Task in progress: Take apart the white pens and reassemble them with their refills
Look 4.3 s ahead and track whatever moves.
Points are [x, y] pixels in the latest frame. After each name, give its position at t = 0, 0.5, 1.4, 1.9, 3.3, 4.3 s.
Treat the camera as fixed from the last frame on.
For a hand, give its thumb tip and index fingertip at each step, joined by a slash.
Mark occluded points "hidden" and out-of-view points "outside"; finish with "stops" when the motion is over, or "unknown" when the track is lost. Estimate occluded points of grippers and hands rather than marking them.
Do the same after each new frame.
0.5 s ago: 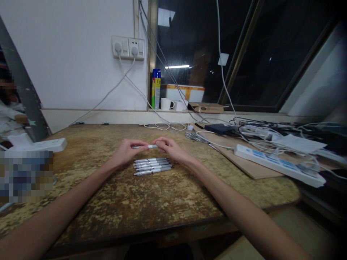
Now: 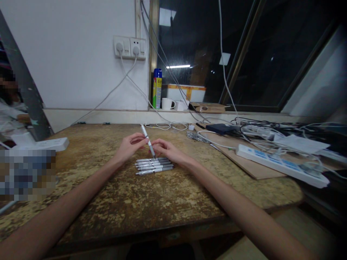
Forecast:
white pen with grey grip: [148, 141] [160, 141] [174, 136] [175, 135] [163, 135] [153, 156]
left hand: [150, 140]/[148, 140] [152, 138]/[157, 139] [146, 142]/[149, 149] [147, 143]/[150, 150] [150, 141]/[151, 133] [146, 157]/[146, 158]
right hand: [152, 146]/[150, 147] [165, 129]/[162, 132] [184, 119]/[176, 127] [185, 119]/[179, 125] [163, 133]/[159, 132] [161, 155]/[159, 157]

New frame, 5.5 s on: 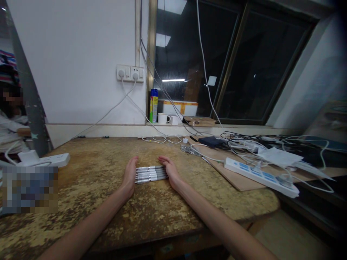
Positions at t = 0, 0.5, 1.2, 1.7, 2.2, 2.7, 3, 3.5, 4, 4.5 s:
white pen with grey grip: [150, 168] [148, 161] [148, 161] [149, 160] [149, 161] [149, 160] [149, 160] [149, 160] [149, 160] hidden
white pen with grey grip: [151, 180] [149, 171] [149, 171] [150, 171] [150, 170] [150, 170] [150, 170] [150, 170] [150, 170] [151, 163]
bunch of white pens: [151, 173] [148, 166] stops
right hand: [163, 163]/[158, 157] [161, 157]/[156, 152] [160, 155]/[156, 152] [168, 158]/[163, 157] [167, 159]/[162, 158] [167, 159]/[161, 158] [168, 157]/[162, 157] [160, 170]/[157, 169] [159, 172]/[159, 172] [156, 164]/[156, 164]

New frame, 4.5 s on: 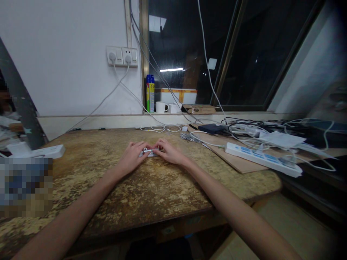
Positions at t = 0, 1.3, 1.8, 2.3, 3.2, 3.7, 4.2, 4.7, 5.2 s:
white pen with grey grip: [149, 151] [148, 149] [149, 150] [148, 150] [144, 145] [139, 146] [137, 145] stops
grey pen grip section: hidden hidden hidden hidden [159, 141] [165, 139] [163, 142] [166, 138] [167, 139]
left hand: [151, 153]/[152, 151] [147, 148]/[148, 153] [148, 149]/[147, 154] [148, 149]/[146, 156] [147, 146]/[152, 144] [145, 146]/[147, 144] [144, 144]/[145, 140] [138, 146]/[141, 141] [138, 146]/[142, 141]
right hand: [153, 151]/[154, 151] [150, 150]/[151, 151] [150, 152]/[150, 149] [151, 150]/[151, 152] [156, 143]/[153, 142] [161, 139]/[160, 139] [161, 135]/[160, 141] [160, 137]/[161, 139] [160, 138]/[160, 137]

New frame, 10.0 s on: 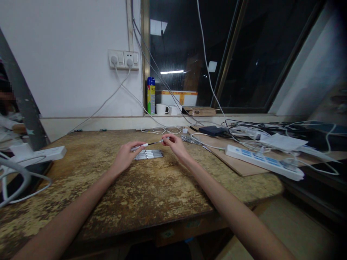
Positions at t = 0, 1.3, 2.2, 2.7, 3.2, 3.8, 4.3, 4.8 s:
white pen with grey grip: [142, 147] [147, 148] [148, 148] [148, 149] [148, 148] [144, 145] [157, 143] [168, 144]
right hand: [163, 138]/[163, 138] [155, 146]/[152, 145] [157, 145]/[154, 146] [156, 144]/[152, 147] [155, 145]/[152, 147] [150, 149]/[148, 150] [164, 131]/[162, 136] [175, 127]/[174, 137]

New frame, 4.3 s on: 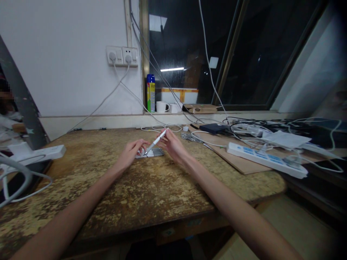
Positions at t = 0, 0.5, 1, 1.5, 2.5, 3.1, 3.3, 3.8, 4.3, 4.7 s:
white pen with grey grip: [157, 141] [168, 143] [169, 139] [169, 139] [170, 138] [171, 138] [171, 138] [169, 138] [151, 142] [149, 144]
left hand: [145, 140]/[150, 145] [142, 142]/[147, 147] [141, 141]/[145, 147] [140, 142]/[146, 147] [141, 142]/[146, 148] [141, 142]/[146, 148] [141, 142]/[146, 148] [142, 141]/[147, 146] [147, 142]/[149, 141] [142, 140]/[143, 143]
right hand: [164, 129]/[162, 134] [175, 124]/[174, 135] [178, 123]/[175, 131] [177, 124]/[175, 129] [178, 124]/[176, 128] [179, 123]/[175, 127] [179, 124]/[175, 127] [171, 127]/[173, 130] [151, 144]/[151, 142] [156, 141]/[154, 145]

